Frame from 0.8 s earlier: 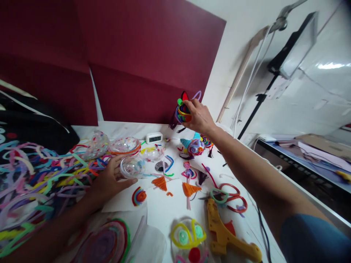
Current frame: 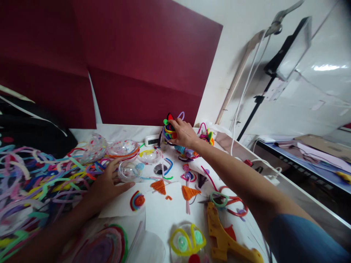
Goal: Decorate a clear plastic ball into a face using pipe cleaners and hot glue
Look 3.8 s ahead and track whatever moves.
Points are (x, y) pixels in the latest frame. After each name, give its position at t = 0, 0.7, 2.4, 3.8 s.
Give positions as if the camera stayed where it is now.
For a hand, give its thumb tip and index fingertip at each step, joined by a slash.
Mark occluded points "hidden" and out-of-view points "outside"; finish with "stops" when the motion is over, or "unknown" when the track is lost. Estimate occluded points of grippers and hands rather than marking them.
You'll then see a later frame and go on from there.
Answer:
decorated ball with red and black ears: (172, 131) (179, 142) (184, 144) (194, 145)
right hand: (171, 140)/(169, 121) (172, 145)/(171, 139) (178, 144)/(178, 144) (168, 141)/(167, 140)

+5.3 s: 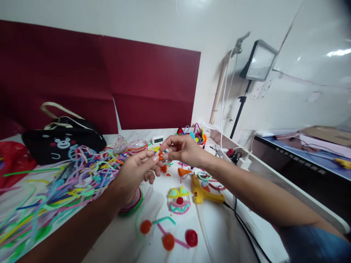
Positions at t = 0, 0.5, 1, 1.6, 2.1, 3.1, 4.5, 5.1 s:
small multicolored craft piece: (161, 155) (174, 183) (182, 222) (193, 240) (187, 208) (182, 202) (160, 184) (159, 189)
left hand: (162, 158)/(160, 160) (176, 192)/(175, 198) (191, 240)/(184, 259) (198, 249)/outside (188, 218)/(183, 228) (183, 207)/(177, 217) (160, 181)/(158, 186) (194, 223)/(189, 235)
right hand: (159, 160)/(162, 152) (181, 187)/(182, 190) (194, 251)/(193, 250) (201, 262)/(194, 254) (192, 220)/(185, 214) (187, 205)/(183, 209) (190, 207)/(189, 211) (195, 227)/(192, 227)

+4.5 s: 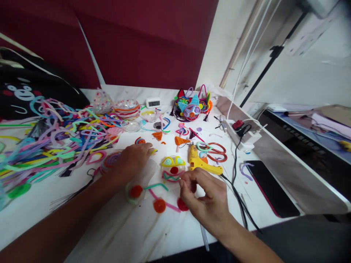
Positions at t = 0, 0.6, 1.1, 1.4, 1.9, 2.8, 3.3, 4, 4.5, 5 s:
yellow hot glue gun: (197, 161) (197, 161) (197, 161) (197, 161) (195, 160) (219, 171) (215, 172) stops
left hand: (151, 149)/(149, 153) (187, 200)/(179, 209) (183, 181)/(178, 188) (169, 162)/(169, 163) (162, 158)/(164, 156) stops
right hand: (185, 183)/(182, 187) (188, 204)/(184, 205) (198, 191)/(191, 187) (210, 171)/(203, 164) (206, 168)/(200, 160) (215, 181)/(212, 183) (211, 181)/(205, 180) (208, 179)/(202, 178) (208, 179)/(202, 179) (208, 179)/(201, 175)

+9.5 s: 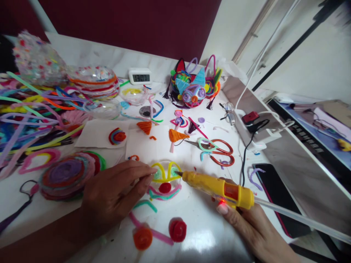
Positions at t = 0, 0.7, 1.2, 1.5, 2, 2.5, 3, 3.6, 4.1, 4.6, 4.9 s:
yellow hot glue gun: (224, 191) (229, 196) (249, 192) (218, 177) (198, 182) (190, 160) stops
left hand: (148, 176)/(155, 174) (147, 176)/(156, 173) (147, 178)/(154, 175) (146, 180)/(154, 177) (153, 194)/(159, 193) (156, 234)/(168, 239) (157, 251)/(166, 247) (161, 188)/(156, 158) (159, 188)/(157, 160) stops
right hand: (218, 206)/(209, 190) (225, 210)/(215, 192) (231, 204)/(226, 184) (223, 189)/(219, 168) (216, 201)/(203, 186) (158, 249)/(170, 234) outside/(171, 254) (186, 175)/(185, 177) (178, 174)/(177, 176) (177, 175)/(176, 174) (177, 180)/(175, 177)

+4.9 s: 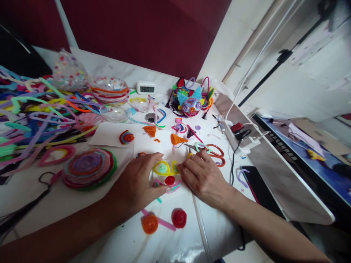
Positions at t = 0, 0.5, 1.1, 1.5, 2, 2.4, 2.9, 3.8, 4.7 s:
left hand: (162, 183)/(163, 159) (163, 184)/(162, 159) (165, 185)/(163, 160) (164, 187)/(163, 160) (163, 183)/(165, 156) (161, 183)/(167, 155) (161, 183)/(165, 154) (161, 183)/(165, 154) (160, 180)/(168, 149)
right hand: (181, 172)/(179, 172) (185, 172)/(181, 170) (185, 176)/(179, 169) (188, 175)/(181, 165) (181, 186)/(180, 160) (195, 187)/(185, 171) (189, 184)/(179, 168) (190, 184)/(180, 168) (220, 207)/(215, 192)

